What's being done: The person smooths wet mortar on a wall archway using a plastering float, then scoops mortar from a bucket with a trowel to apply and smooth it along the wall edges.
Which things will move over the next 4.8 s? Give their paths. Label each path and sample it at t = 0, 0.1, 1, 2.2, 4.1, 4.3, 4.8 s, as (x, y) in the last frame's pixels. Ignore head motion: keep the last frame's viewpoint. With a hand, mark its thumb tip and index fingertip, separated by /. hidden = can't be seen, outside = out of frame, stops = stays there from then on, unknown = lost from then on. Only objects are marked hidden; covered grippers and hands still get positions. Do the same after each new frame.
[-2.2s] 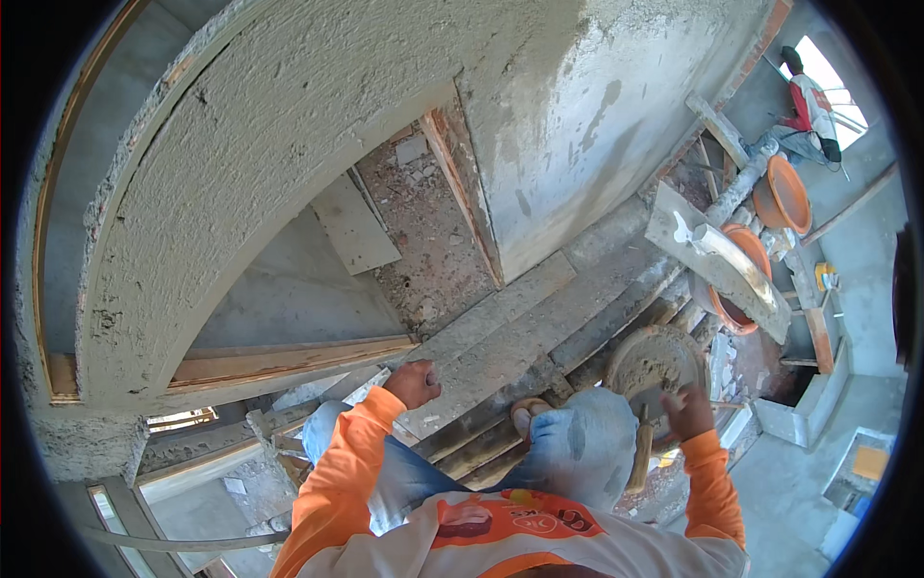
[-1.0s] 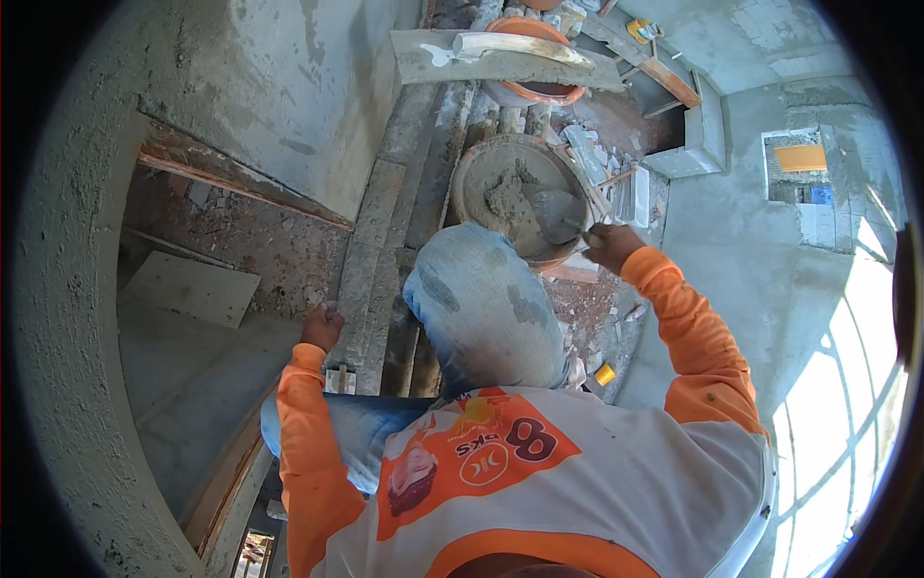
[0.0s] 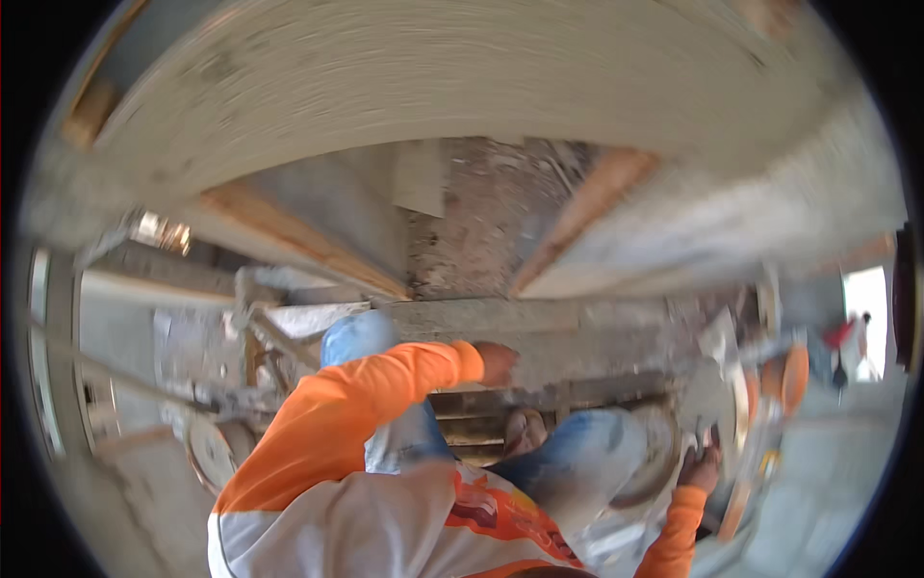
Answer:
pointed steel trowel with wooden handle: (706, 412) (701, 354) (172, 462) (676, 491) (231, 467) (219, 442) (199, 369)
left hand: (507, 377)/(512, 362) (501, 393)/(508, 377) (412, 422)/(420, 401) (446, 420)/(448, 402) (310, 553)/(311, 542) (315, 556)/(319, 543) (332, 553)/(337, 547)
right hand: (694, 442)/(708, 437) (695, 394)/(708, 387) (188, 430)/(186, 412) (652, 517)/(667, 521) (242, 464)/(243, 449) (236, 446)/(237, 429) (224, 381)/(224, 367)

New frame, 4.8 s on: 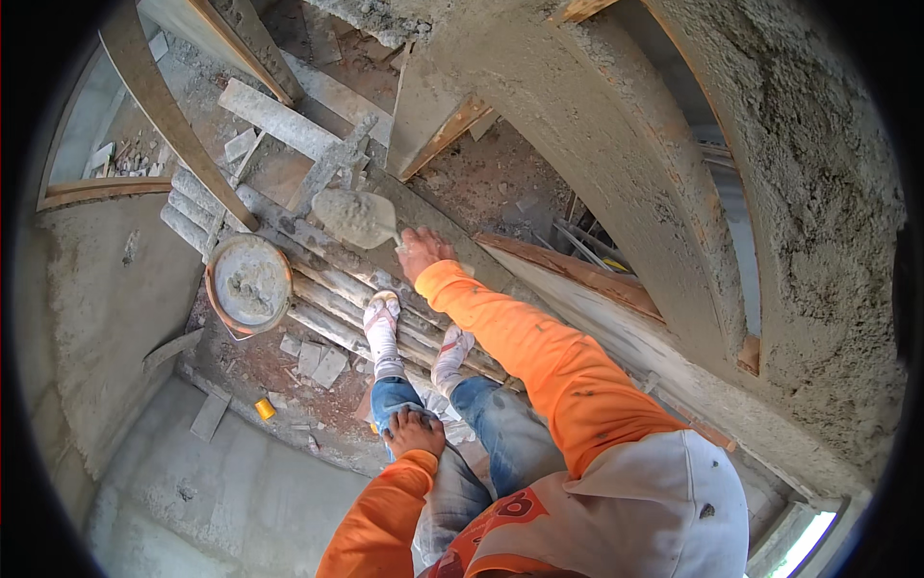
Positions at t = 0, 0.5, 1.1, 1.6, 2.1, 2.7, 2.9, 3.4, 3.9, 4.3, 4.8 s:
pointed steel trowel with wooden handle: (370, 223) (470, 233) (385, 224) (290, 240) (299, 267) (523, 311) (536, 390) (587, 335) (305, 262) (270, 283) (341, 276)
left hand: (434, 422)/(418, 415) (431, 424)/(412, 415) (419, 427)/(402, 419) (423, 422)/(408, 412) (411, 424)/(399, 415) (420, 426)/(405, 419) (423, 430)/(406, 425) (430, 432)/(411, 422) (426, 430)/(408, 419) (417, 432)/(401, 420) (414, 429)/(398, 420)
right hand: (400, 256)/(405, 243) (514, 251)/(516, 255) (415, 270)/(420, 247) (288, 288)/(294, 282) (331, 282)/(332, 273) (549, 347)/(556, 336) (579, 396)/(575, 377) (583, 367)/(586, 363) (332, 284)/(332, 266) (289, 304)/(290, 291) (393, 303)/(392, 286)

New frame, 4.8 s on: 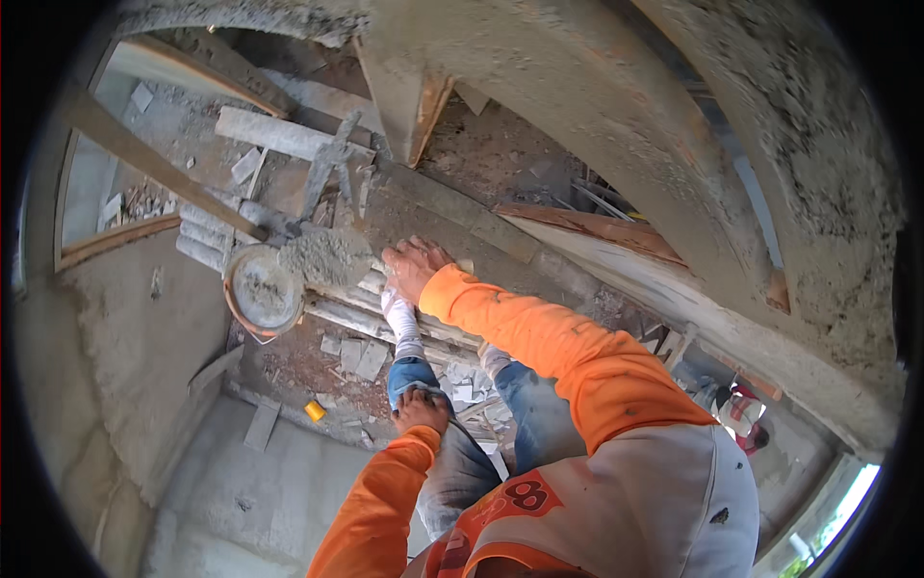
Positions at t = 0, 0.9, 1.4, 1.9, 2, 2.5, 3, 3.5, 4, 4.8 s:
pointed steel trowel with wooden handle: (344, 256) (616, 307) (561, 318) (770, 316) (773, 316) (757, 319) (753, 293) (743, 262) (747, 287) (728, 232)
left hand: (438, 399)/(424, 393) (433, 396)/(418, 385) (398, 366)/(384, 352) (356, 364)/(349, 354) (360, 374)/(352, 363) (378, 384)/(367, 370) (382, 388)/(370, 373) (388, 393)/(377, 379) (366, 389)/(357, 380) (364, 379)/(357, 372)
right hand: (396, 275)/(394, 258) (611, 347)/(615, 342) (552, 351)/(560, 345) (738, 347)/(751, 339) (745, 339)/(756, 330) (726, 323)/(737, 325) (734, 311)/(744, 307) (717, 282)/(733, 277) (711, 298)/(725, 296) (734, 261)/(711, 255)

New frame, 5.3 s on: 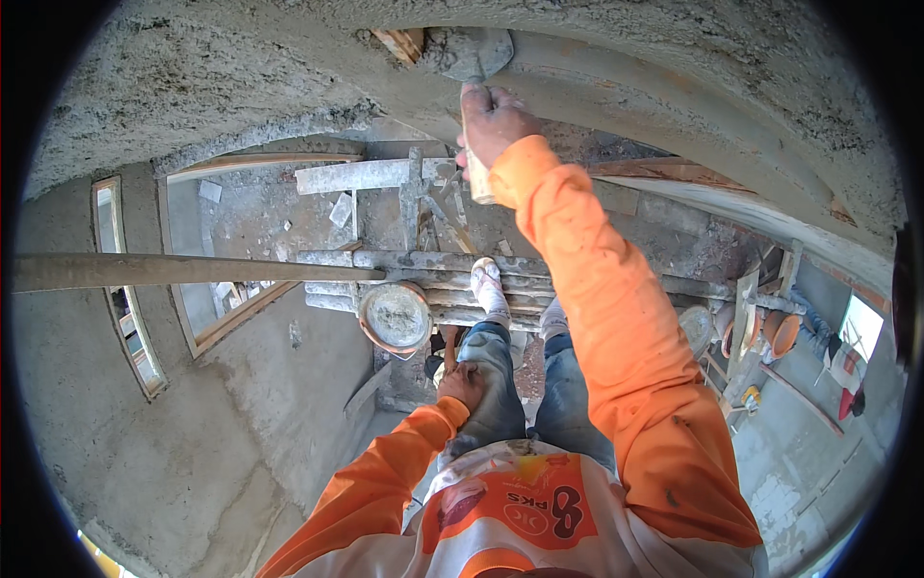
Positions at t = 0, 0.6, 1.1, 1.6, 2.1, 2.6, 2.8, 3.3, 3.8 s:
pointed steel trowel with wooden handle: (476, 65) (494, 124) (653, 288) (667, 266) (659, 284) (681, 295) (691, 304) (745, 391) (580, 316)
left hand: (477, 373)/(472, 370) (454, 364)/(450, 359) (461, 247)/(461, 242) (621, 52)/(592, 16) (607, 60)/(569, 26) (666, 272)/(686, 273) (621, 248)/(635, 238) (446, 332)/(430, 320) (449, 336)/(435, 321)
right hand: (470, 87)/(474, 102) (535, 200)/(503, 198) (630, 327)/(617, 321) (640, 305)/(636, 297) (642, 311)/(637, 305) (663, 335)/(653, 328) (675, 337)/(658, 327) (738, 360)/(733, 357) (585, 339)/(590, 326)

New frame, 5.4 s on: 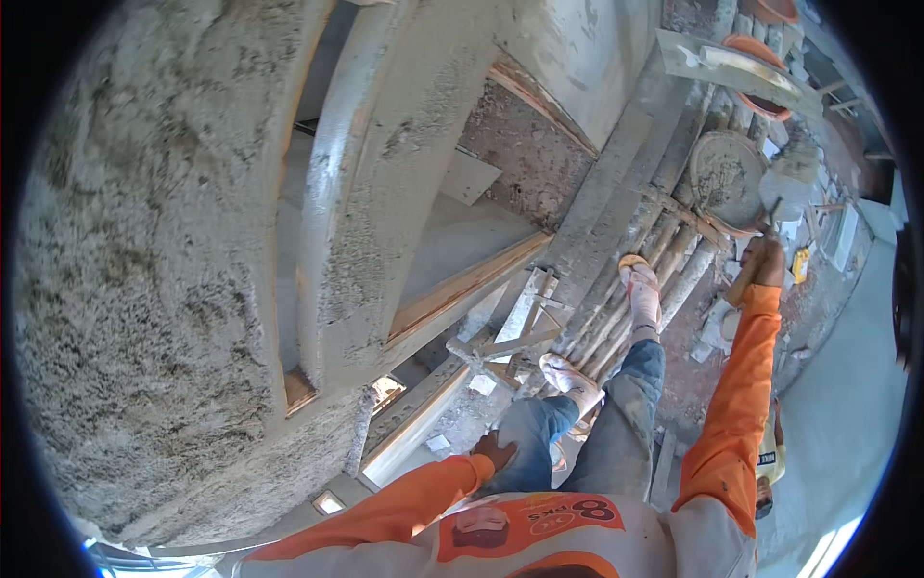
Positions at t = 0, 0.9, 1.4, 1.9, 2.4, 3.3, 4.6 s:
pointed steel trowel with wooden handle: (783, 199) (709, 262) (713, 183) (802, 148) (412, 332) (737, 212) (721, 197)
right hand: (772, 237)/(761, 228) (691, 289)/(689, 293) (713, 215)/(708, 225) (772, 183)/(759, 178) (472, 345)/(477, 328) (738, 244)/(727, 248) (705, 209)/(701, 221)

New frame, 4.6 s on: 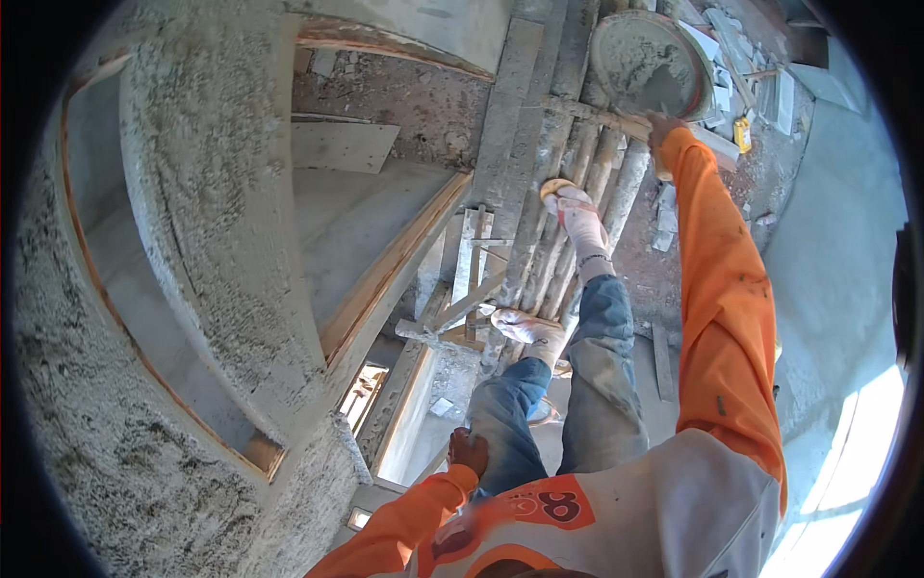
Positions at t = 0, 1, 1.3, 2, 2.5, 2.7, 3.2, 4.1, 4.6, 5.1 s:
pointed steel trowel with wooden handle: (661, 98) (462, 438) (431, 467) (651, 104) (651, 87) (651, 87) hidden hidden hidden hidden
long plastering float: outside outside outside outside outside outside outside outside outside (239, 67)
left hand: (479, 438)/(466, 434) (474, 440)/(466, 430) (476, 444)/(470, 433) (495, 445)/(485, 438) (517, 428)/(501, 430) (484, 357)/(464, 351) (451, 270)/(435, 267) (469, 291)/(467, 281) (489, 288)/(470, 276) (491, 301)/(470, 286)
right hand: (643, 114)/(641, 128) (431, 307)/(446, 292) (475, 415)/(479, 401) (639, 134)/(641, 140) (655, 44)/(680, 51) outside outside outside outside (226, 13)/outside

